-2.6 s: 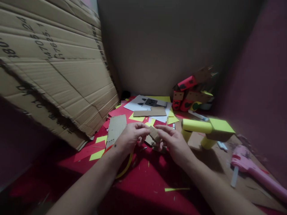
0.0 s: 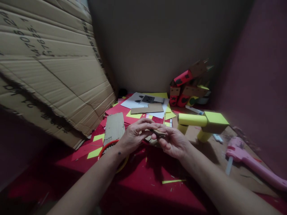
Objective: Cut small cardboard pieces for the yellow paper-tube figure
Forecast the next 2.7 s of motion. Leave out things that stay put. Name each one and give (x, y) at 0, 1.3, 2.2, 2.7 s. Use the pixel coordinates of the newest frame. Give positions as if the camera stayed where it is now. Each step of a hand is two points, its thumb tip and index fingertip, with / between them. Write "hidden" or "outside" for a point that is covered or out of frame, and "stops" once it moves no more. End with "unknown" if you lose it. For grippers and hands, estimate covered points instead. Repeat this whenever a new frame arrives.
small brown cardboard piece: (158, 133) (159, 125) (155, 132) (157, 131)
right hand: (159, 131)/(153, 126) (154, 125)/(150, 125) (146, 135)/(145, 139) (147, 133)/(149, 141)

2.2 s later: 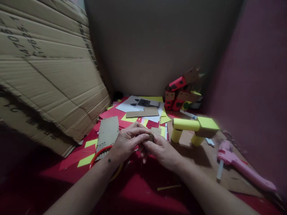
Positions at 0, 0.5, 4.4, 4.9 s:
scissors with red and yellow handles: (104, 153) (104, 153) hidden (133, 117)
right hand: (142, 141)/(141, 145) (143, 139)/(145, 147) (147, 138)/(144, 137) (147, 137)/(144, 135)

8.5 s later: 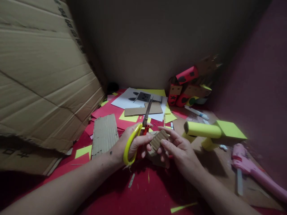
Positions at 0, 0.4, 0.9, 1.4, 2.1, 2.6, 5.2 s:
scissors with red and yellow handles: (142, 129) (148, 135) (133, 119) (144, 132) (142, 129) (141, 128) hidden
small brown cardboard piece: (159, 140) (157, 138) (149, 124) (162, 139) (164, 137) (163, 139) (158, 125)
left hand: (155, 135)/(154, 129) (156, 141)/(154, 130) (148, 126)/(144, 117) (158, 139)/(155, 132) (149, 137)/(149, 135) (150, 134)/(147, 133) unknown
right hand: (162, 139)/(159, 129) (156, 141)/(160, 132) (156, 145)/(154, 139) (162, 138)/(160, 139) (163, 135)/(161, 134) (162, 142)/(160, 139) (157, 124)/(159, 123)

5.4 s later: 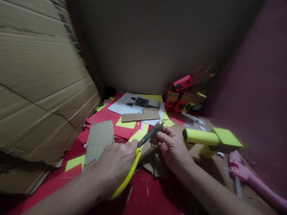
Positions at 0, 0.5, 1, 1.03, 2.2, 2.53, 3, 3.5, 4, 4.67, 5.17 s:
scissors with red and yellow handles: (138, 150) (138, 151) (128, 129) (128, 129) (133, 145) (135, 146) (134, 147) (135, 146) (127, 128) (127, 129) (130, 131)
small brown cardboard piece: (157, 133) (157, 132) (151, 136) (150, 137) (156, 125) (154, 126) (154, 128) (153, 133) (146, 142) (144, 151) (149, 146)
left hand: (132, 156)/(135, 154) (128, 155)/(133, 154) (140, 134)/(139, 137) (141, 134)/(140, 137) (136, 147)/(138, 150) (140, 153)/(142, 147) (128, 149)/(134, 146) (131, 150)/(132, 149) (142, 137)/(140, 129) (142, 140)/(142, 128) (142, 140)/(143, 131)
right hand: (156, 131)/(158, 130) (156, 132)/(159, 131) (149, 141)/(144, 137) (150, 142)/(144, 137) (155, 128)/(156, 127) (153, 130)/(154, 128) (153, 130)/(154, 128) (152, 131)/(154, 132) (145, 145)/(143, 144) (147, 147)/(141, 151) (150, 146)/(151, 145)

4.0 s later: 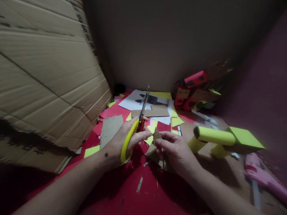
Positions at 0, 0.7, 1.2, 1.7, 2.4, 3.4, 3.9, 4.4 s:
scissors with red and yellow handles: (139, 122) (139, 123) (141, 125) (144, 138) (148, 142) (147, 143) (148, 145) (142, 130)
small brown cardboard piece: (157, 136) (155, 145) (160, 140) (167, 131) (168, 131) (168, 133) (167, 133) (164, 133)
left hand: (153, 131)/(150, 124) (153, 134)/(153, 122) (153, 134)/(153, 126) (153, 139)/(155, 146) (155, 146)/(150, 148) (148, 148)/(146, 147) (142, 147)/(142, 149) (145, 135)/(142, 139)
right hand: (156, 139)/(154, 138) (158, 141)/(152, 144) (161, 140)/(162, 139) (167, 131)/(170, 131) (167, 130)/(170, 130) (167, 131)/(171, 130) (167, 131)/(171, 131) (165, 133)/(168, 131)

